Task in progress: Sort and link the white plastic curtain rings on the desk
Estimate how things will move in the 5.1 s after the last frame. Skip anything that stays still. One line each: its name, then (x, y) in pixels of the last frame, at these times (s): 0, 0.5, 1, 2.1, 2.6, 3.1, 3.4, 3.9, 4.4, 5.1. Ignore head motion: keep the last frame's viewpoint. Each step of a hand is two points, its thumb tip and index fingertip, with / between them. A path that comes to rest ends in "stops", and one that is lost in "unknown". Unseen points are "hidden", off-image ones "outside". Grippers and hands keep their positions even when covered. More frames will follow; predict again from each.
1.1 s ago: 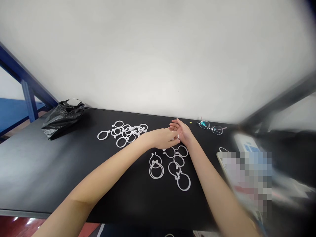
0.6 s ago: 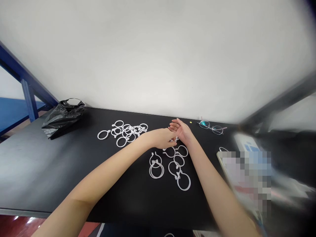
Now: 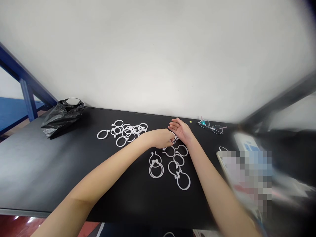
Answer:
white plastic curtain ring: (172, 138) (172, 137) (172, 136) (173, 135) (174, 135) (176, 134) (177, 134) (181, 131) (180, 130) (179, 135)
left hand: (172, 143)/(168, 147) (170, 143)/(168, 146) (167, 141)/(169, 146) (171, 141)/(169, 145) (172, 139)/(169, 145) (172, 137)/(171, 142) (173, 136)/(174, 142) (176, 133)/(177, 134) (177, 130)/(180, 129) (177, 133)/(181, 135)

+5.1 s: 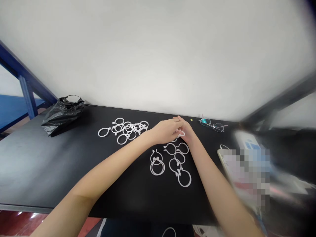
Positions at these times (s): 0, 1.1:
white plastic curtain ring: (181, 133) (175, 138)

